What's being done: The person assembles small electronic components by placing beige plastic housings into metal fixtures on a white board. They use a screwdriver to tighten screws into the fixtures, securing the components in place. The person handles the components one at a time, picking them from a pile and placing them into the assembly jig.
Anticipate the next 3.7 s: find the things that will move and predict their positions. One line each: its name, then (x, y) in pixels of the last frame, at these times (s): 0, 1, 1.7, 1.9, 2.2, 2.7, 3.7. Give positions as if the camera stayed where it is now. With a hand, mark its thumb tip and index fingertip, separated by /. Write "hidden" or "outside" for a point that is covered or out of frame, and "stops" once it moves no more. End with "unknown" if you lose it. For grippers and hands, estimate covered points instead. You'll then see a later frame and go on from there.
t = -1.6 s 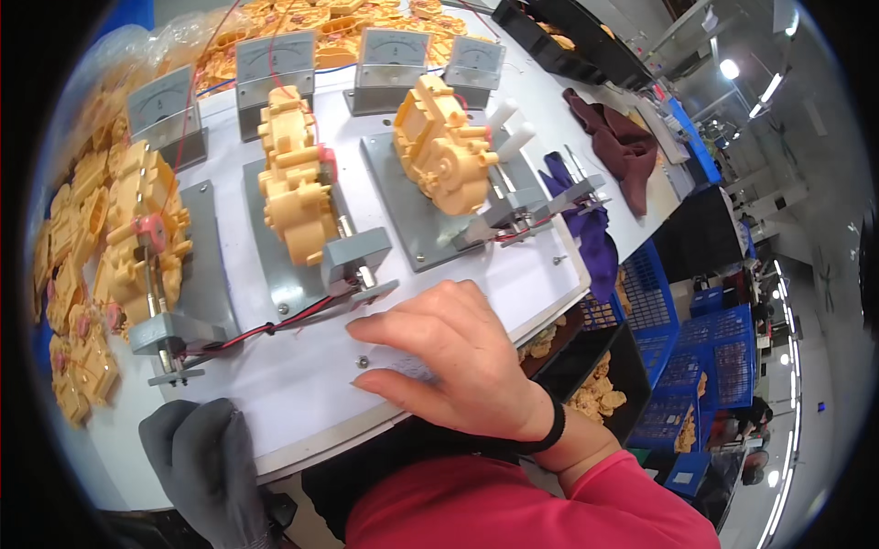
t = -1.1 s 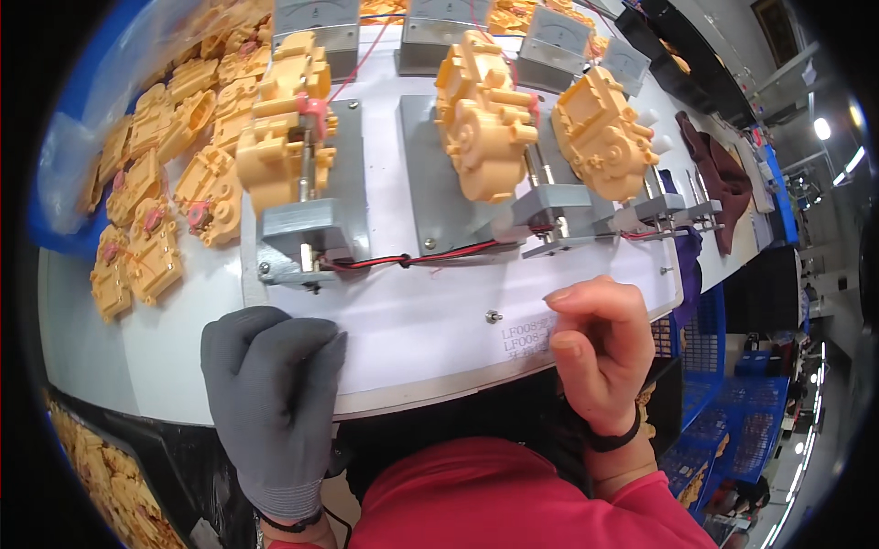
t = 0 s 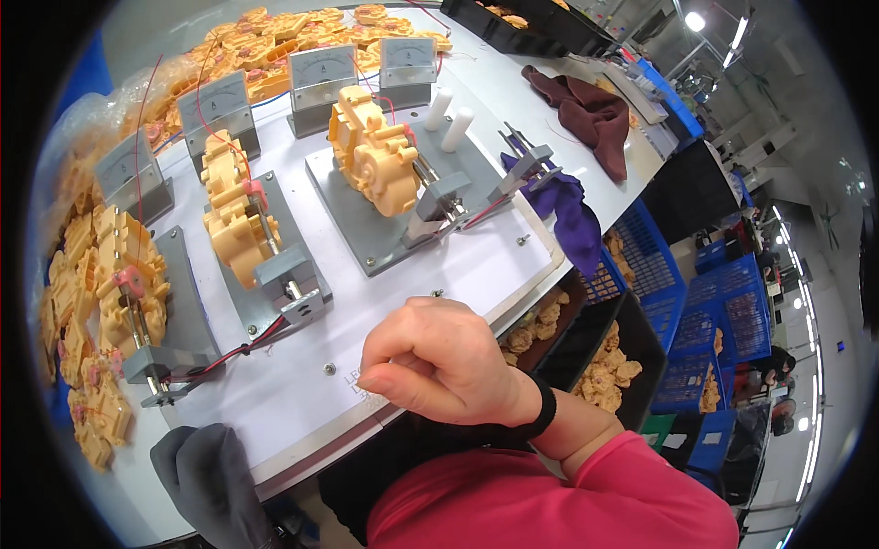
beige plastic gearbox housing: (130, 279) (130, 279) (130, 279) (130, 279) (130, 279) (129, 250) hidden
left hand: (221, 445)/(209, 435) (253, 426)/(235, 420) (237, 428)/(216, 418) (239, 420)/(219, 412) (231, 421)/(207, 396) (135, 270)/(139, 201) unknown
right hand: (360, 379)/(372, 369) (381, 416)/(386, 363) (213, 434)/(159, 343) (218, 419)/(175, 321) (217, 402)/(183, 319) (198, 438)/(154, 370) (217, 433)/(156, 340)

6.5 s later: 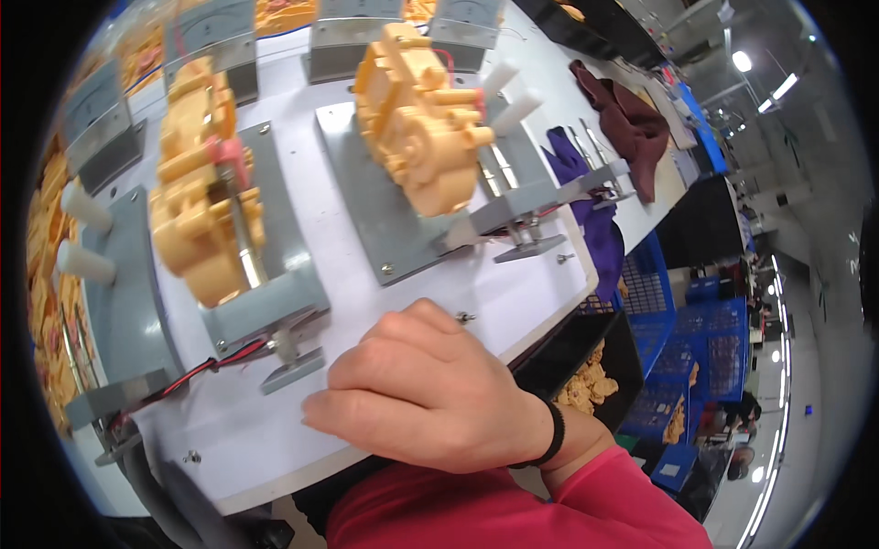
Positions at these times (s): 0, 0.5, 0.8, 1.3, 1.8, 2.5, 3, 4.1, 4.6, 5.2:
beige plastic gearbox housing: (203, 185) (203, 185) (203, 185) (203, 185) (203, 185) (203, 185) (239, 150) hidden hidden hidden
right hand: (349, 417)/(326, 402) (338, 413)/(331, 399) (335, 409)/(335, 392) (355, 397)/(349, 384) (361, 391)/(357, 379) (339, 358)/(369, 255) (290, 394)/(282, 325) (413, 341)/(426, 256) (450, 318)/(465, 307) (442, 332)/(456, 305)

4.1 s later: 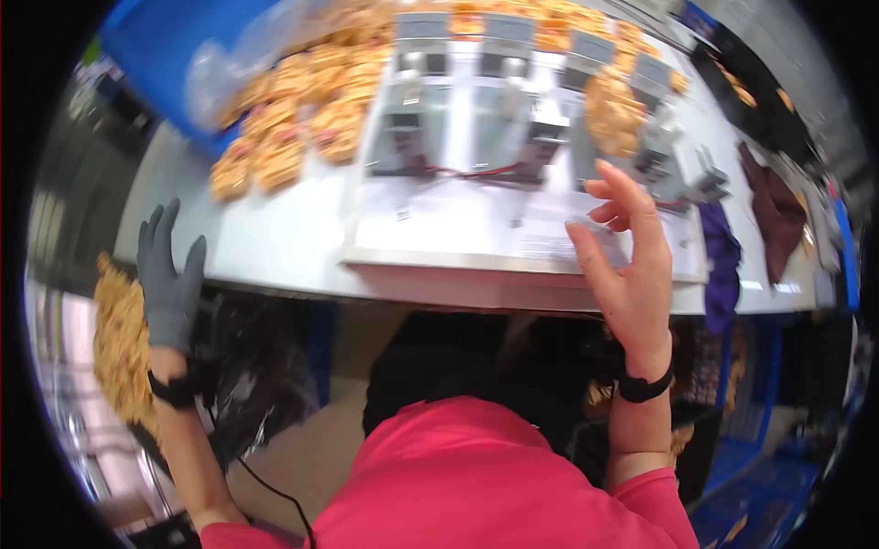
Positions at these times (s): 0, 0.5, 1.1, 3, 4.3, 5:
left hand: (193, 244)/(173, 204) (323, 212)/(317, 175) (320, 206)/(316, 174) (357, 198)/(343, 168) (327, 211)/(314, 183) (323, 210)/(311, 179)
right hand: (578, 230)/(604, 165) (602, 241)/(613, 238) (593, 250)/(608, 232) (594, 241)/(612, 240) (603, 249)/(618, 242) (602, 249)/(619, 241)

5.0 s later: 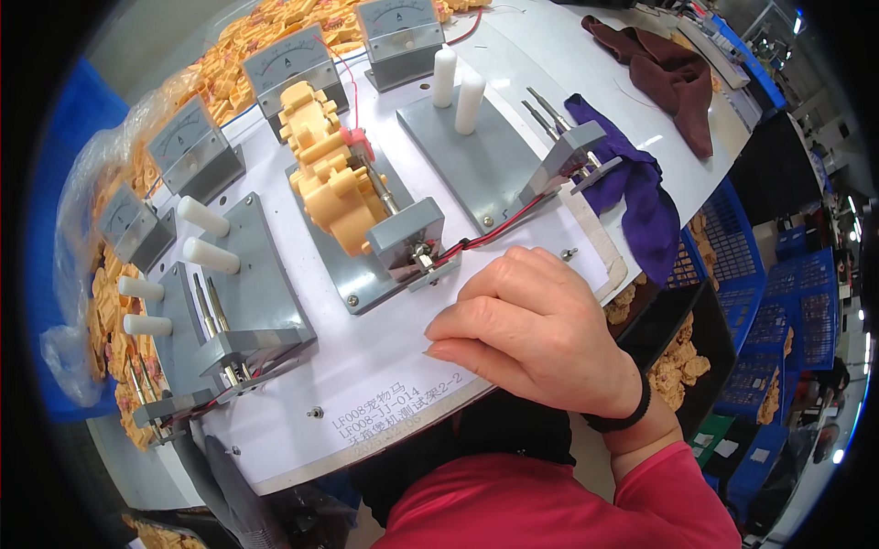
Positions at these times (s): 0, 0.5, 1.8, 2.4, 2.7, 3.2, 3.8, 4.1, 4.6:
beige plastic gearbox housing: (330, 167) (330, 167) (330, 167) (309, 172) (313, 103) (534, 468) hidden hidden hidden
beige plastic gearbox housing: hidden hidden hidden hidden hidden hidden (147, 389) (147, 389) (166, 381)
left hand: (204, 442)/(179, 412) (205, 441)/(177, 410) (150, 457)/(112, 410) (325, 192)/(347, 167) (267, 128)/(337, 69) (509, 506)/(567, 444) (225, 519)/(186, 485) (152, 409)/(118, 383) (193, 404)/(147, 378)
right hand: (444, 349)/(458, 333) (439, 342)/(445, 326) (437, 337)/(446, 279) (401, 326)/(404, 257) (391, 304)/(416, 243) (537, 473)/(545, 434) (590, 314)/(591, 301) (561, 322)/(555, 314) (502, 453)/(483, 436)

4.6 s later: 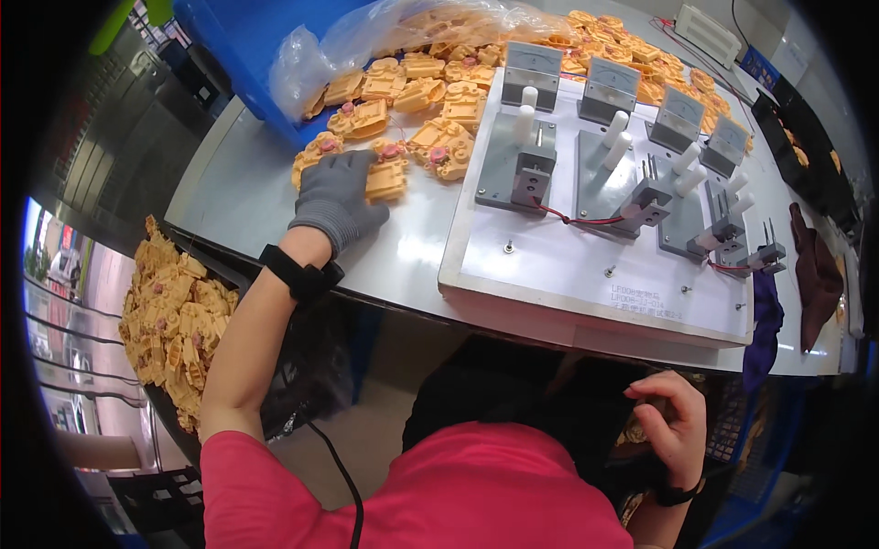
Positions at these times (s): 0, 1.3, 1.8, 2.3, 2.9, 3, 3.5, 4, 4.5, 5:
beige plastic gearbox housing: (386, 173) (380, 235) (404, 165) (469, 88) (526, 111) (524, 110) (523, 120) stops
beige plastic gearbox housing: (442, 148) (442, 148) (442, 148) (442, 148) (442, 148) (442, 148) (442, 148) (442, 148) (450, 154) (373, 154)
left hand: (388, 209)/(364, 156) (379, 221)/(370, 202) (375, 136)/(412, 148) (479, 74)/(463, 64) (521, 129)/(539, 86) (512, 133)/(533, 88) (410, 267)/(401, 220) (419, 265)/(419, 230) (442, 179)/(458, 131) (372, 177)/(373, 135)
right hand: (631, 411)/(635, 388) (534, 215)/(546, 164) (521, 233)/(539, 165) (515, 242)/(525, 195) (514, 245)/(527, 198) (516, 240)/(533, 191) (514, 248)/(522, 242) (518, 253)/(521, 246) (669, 255)/(694, 219) (651, 248)/(676, 212)

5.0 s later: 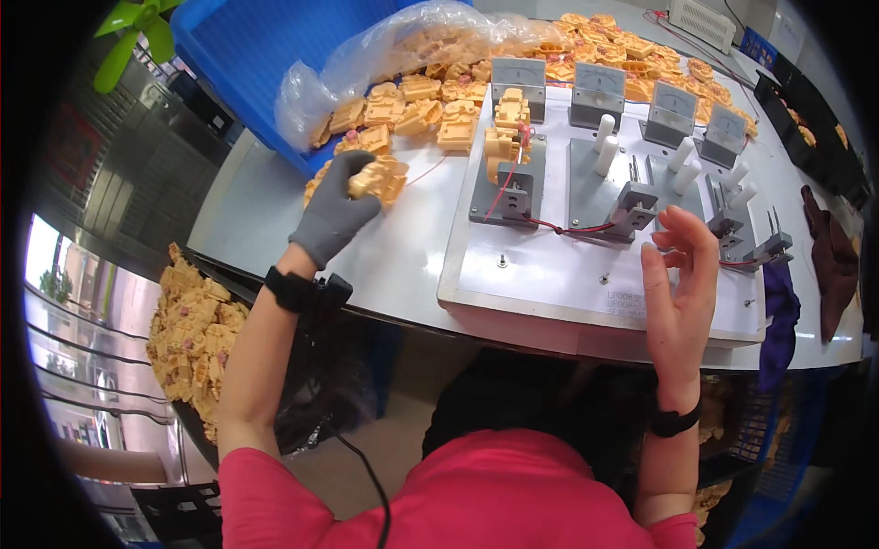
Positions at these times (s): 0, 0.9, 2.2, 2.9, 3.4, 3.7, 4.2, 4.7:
beige plastic gearbox housing: (376, 180) (477, 62) (560, 49) (596, 109) (613, 149) stops
left hand: (378, 201)/(376, 161) (402, 27)/(469, 37) (543, 30)/(562, 30) (571, 141)/(594, 111) (582, 182)/(641, 146) (540, 165)/(587, 76) (386, 158)/(389, 116) (437, 173)/(441, 135)
right hand: (648, 252)/(671, 212) (617, 255)/(632, 203) (617, 260)/(622, 229) (613, 260)/(622, 227) (620, 260)/(626, 228) (632, 242)/(643, 224) (566, 266)/(582, 268) (585, 276)/(595, 281)

